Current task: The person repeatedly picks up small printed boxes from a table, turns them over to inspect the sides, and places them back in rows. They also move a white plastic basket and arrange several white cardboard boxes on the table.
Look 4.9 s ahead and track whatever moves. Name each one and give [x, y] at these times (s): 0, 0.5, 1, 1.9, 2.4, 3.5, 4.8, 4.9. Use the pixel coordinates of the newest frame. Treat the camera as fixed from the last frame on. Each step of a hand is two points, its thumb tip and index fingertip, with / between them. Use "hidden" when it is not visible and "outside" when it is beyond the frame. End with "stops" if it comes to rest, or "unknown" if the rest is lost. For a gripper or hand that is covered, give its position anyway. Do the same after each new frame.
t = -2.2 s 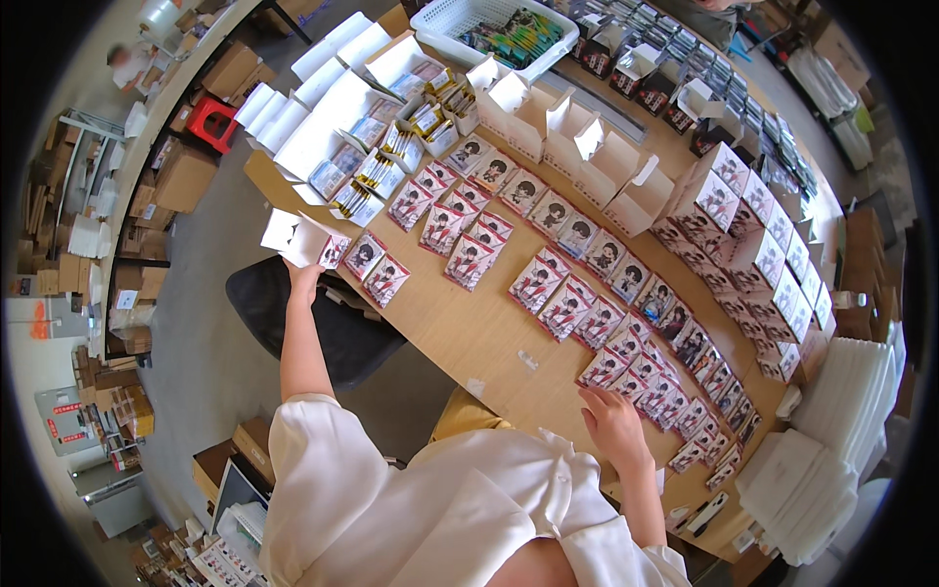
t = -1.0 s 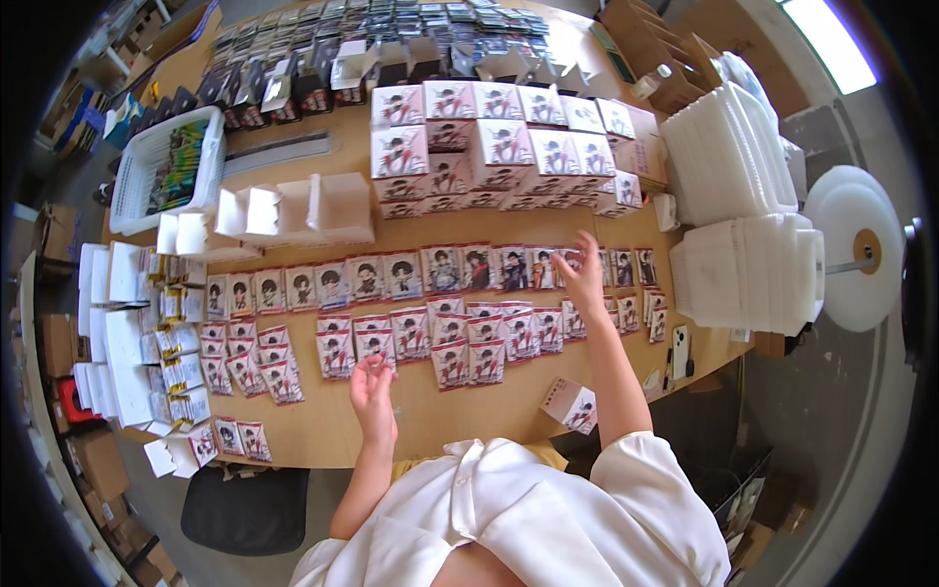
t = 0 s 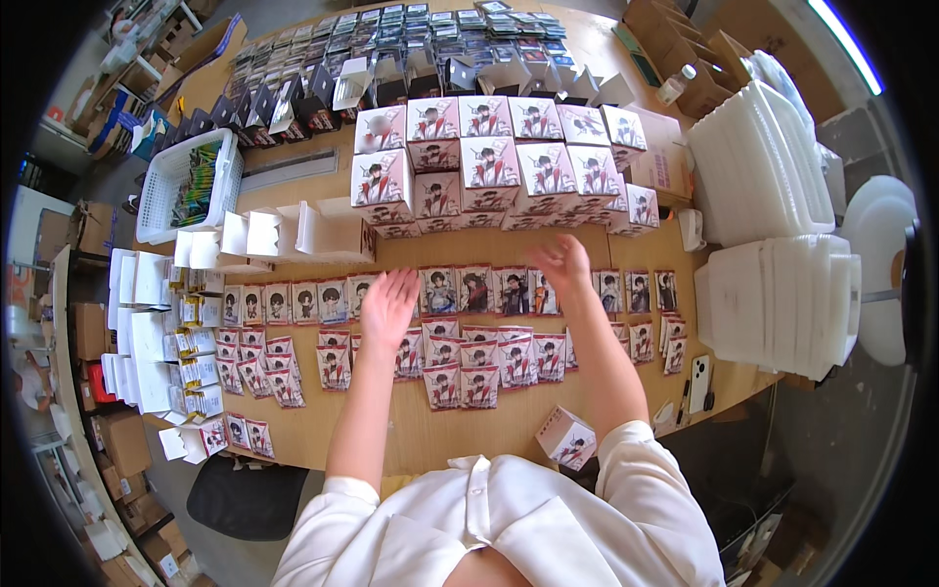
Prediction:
left hand: [377, 274]/[396, 268] [363, 203]/[404, 185] [360, 190]/[402, 177] [415, 183]/[450, 173] [410, 184]/[445, 171] [275, 288]/[260, 275] [270, 398]/[261, 399] [275, 412]/[266, 413]
right hand: [562, 228]/[559, 234] [555, 204]/[522, 199] [556, 201]/[526, 195] [649, 211]/[622, 198] [612, 226]/[593, 226] [409, 262]/[416, 233] [391, 290]/[386, 270] [386, 302]/[379, 287]

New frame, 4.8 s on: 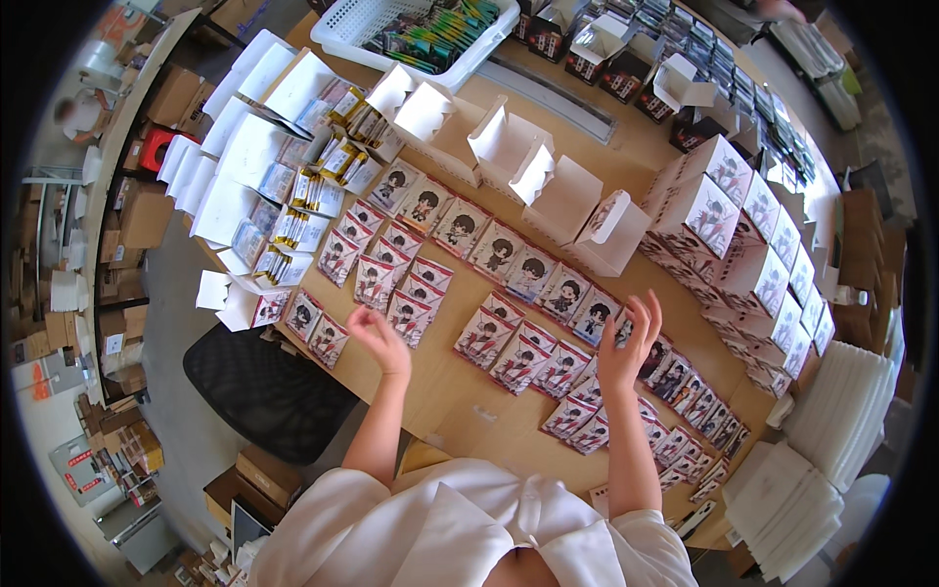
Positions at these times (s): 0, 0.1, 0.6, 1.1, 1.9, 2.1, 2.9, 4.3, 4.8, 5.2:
left hand: [379, 311]/[366, 306] [369, 324]/[356, 318] [400, 339]/[367, 317] [412, 345]/[376, 320] [415, 347]/[380, 324] [414, 346]/[379, 323] [413, 345]/[380, 324] [406, 343]/[377, 323] stops
right hand: [611, 317]/[626, 300] [598, 324]/[609, 309] [498, 300]/[504, 277] [439, 216]/[451, 188] [421, 224]/[429, 176] [419, 220]/[429, 177] [422, 223]/[434, 187] [460, 256]/[475, 205] [486, 278]/[509, 222] [491, 280]/[513, 228]

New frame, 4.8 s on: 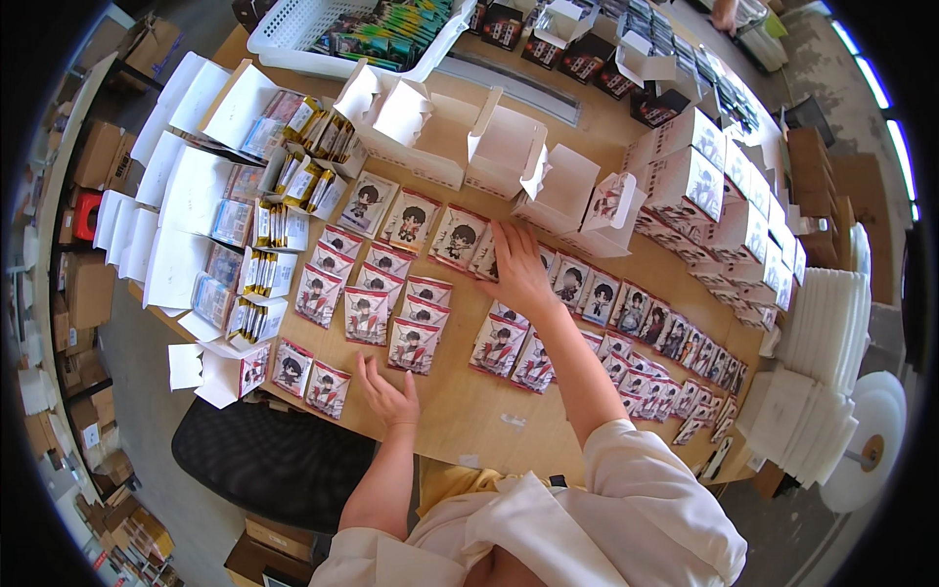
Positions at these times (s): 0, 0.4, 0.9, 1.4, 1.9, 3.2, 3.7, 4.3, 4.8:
closed pink-and-white printed box: hidden hidden hidden hidden hidden [657, 467] [657, 467] [636, 474] [606, 471]
red-edged cartoon card packet: [491, 254] [494, 256] [502, 260] [506, 261] stops
left hand: [409, 369]/[371, 358] [407, 369]/[370, 357] [405, 368]/[369, 357] [402, 366]/[368, 356] [400, 365]/[367, 356] [397, 365]/[365, 355] [382, 357]/[355, 349] [470, 430]/[454, 400] [482, 450]/[465, 410]
right hand: [481, 283]/[498, 221] [486, 284]/[502, 227] [492, 287]/[508, 231] [497, 285]/[510, 233] [598, 284]/[605, 278] [479, 371]/[495, 312] [579, 458]/[588, 442] [630, 494]/[655, 464] [604, 484]/[631, 466]

